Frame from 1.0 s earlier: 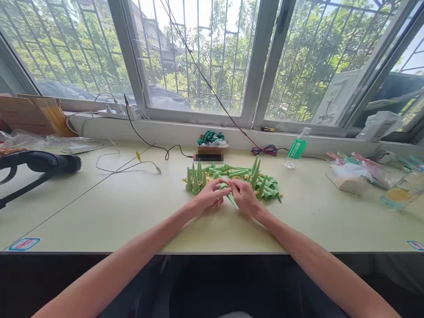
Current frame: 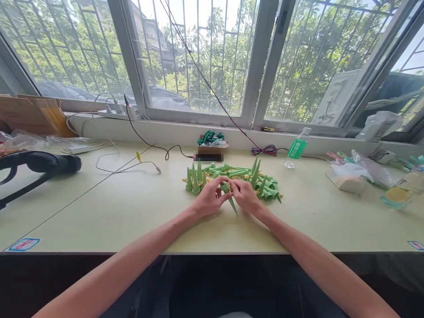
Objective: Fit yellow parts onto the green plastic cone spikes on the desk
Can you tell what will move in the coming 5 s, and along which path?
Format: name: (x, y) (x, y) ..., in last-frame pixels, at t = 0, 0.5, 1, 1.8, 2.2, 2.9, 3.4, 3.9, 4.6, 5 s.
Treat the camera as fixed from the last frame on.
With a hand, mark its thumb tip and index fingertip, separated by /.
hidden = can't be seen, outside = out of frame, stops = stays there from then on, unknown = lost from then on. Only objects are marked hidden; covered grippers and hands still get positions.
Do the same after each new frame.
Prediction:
green plastic cone spike: (229, 194) (228, 193) (229, 193) (229, 193) (229, 193) (229, 192) (229, 191) (228, 189) (226, 192) (229, 185)
left hand: (233, 193)/(231, 184) (234, 193)/(231, 183) (234, 193)/(231, 182) (233, 193)/(230, 182) (233, 193)/(230, 182) (233, 193)/(230, 183) (233, 194)/(229, 180) (231, 193)/(230, 182) (227, 194)/(234, 186) (229, 186)/(226, 186)

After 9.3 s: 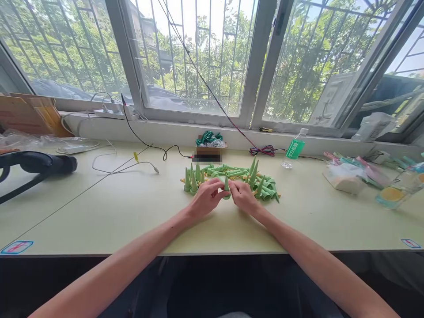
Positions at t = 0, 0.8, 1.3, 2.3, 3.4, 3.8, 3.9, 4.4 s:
left hand: (230, 192)/(225, 195) (227, 180)/(224, 201) (227, 182)/(227, 201) (231, 191)/(225, 188) (224, 179)/(231, 198) (230, 192)/(226, 199) (231, 195)/(227, 199) (231, 198)/(228, 196)

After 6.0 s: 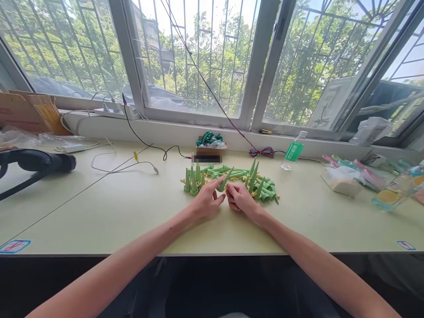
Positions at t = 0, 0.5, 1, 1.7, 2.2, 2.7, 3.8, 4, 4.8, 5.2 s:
green plastic cone spike: (224, 182) (219, 189) (219, 189) (217, 188) (217, 188) (219, 186) (224, 184) (224, 184) (221, 179) (220, 180)
left hand: (224, 195)/(228, 175) (225, 197)/(227, 196) (224, 198)/(223, 199) (221, 206)/(220, 199) (220, 208)/(220, 199) (227, 202)/(230, 185) (226, 183)/(223, 198) (226, 183)/(223, 199) (228, 182)/(224, 192) (228, 185)/(224, 193)
right hand: (225, 183)/(231, 196) (223, 189)/(229, 200) (223, 189)/(229, 200) (222, 195)/(225, 203) (220, 196)/(221, 203) (223, 190)/(225, 197) (221, 195)/(226, 203) (221, 195)/(226, 202) stops

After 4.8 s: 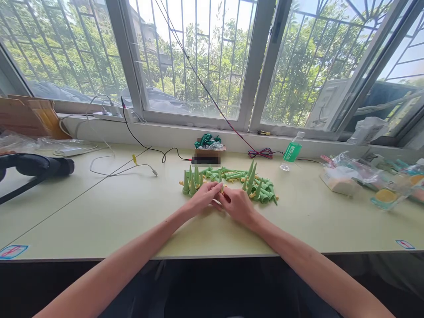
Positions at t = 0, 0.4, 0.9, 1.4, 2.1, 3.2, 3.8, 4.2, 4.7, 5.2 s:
green plastic cone spike: (220, 181) (219, 182) (219, 181) (217, 182) (215, 186) (214, 187) (213, 189) (212, 190) (211, 187) (208, 187)
left hand: (226, 184)/(223, 194) (227, 186)/(222, 195) (227, 188)/(222, 195) (227, 187)/(218, 192) (222, 189)/(221, 194) (222, 188)/(220, 193) (223, 186)/(219, 189) (220, 185)/(218, 182) (218, 183)/(218, 180) (215, 181)/(215, 180)
right hand: (219, 194)/(224, 202) (218, 196)/(222, 203) (219, 196)/(222, 203) (221, 191)/(224, 198) (222, 196)/(224, 195) (227, 193)/(224, 187) (228, 194)/(221, 190) (228, 194)/(222, 192) stops

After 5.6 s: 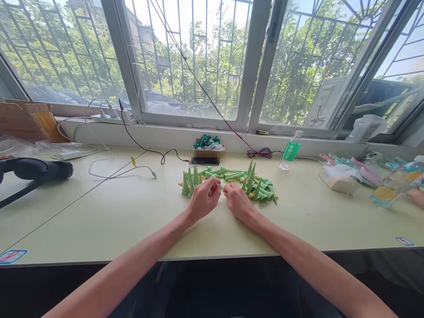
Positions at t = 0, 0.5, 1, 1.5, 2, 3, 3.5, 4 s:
left hand: (219, 187)/(220, 187) (220, 188)/(221, 189) (222, 185)/(220, 185) (221, 185)/(219, 190) (220, 185)/(219, 191) (218, 183)/(214, 179) (219, 185)/(215, 193) (217, 180)/(213, 193)
right hand: (227, 193)/(223, 195) (226, 192)/(223, 195) (223, 189)/(217, 190) (224, 186)/(220, 186) (225, 185)/(221, 188) stops

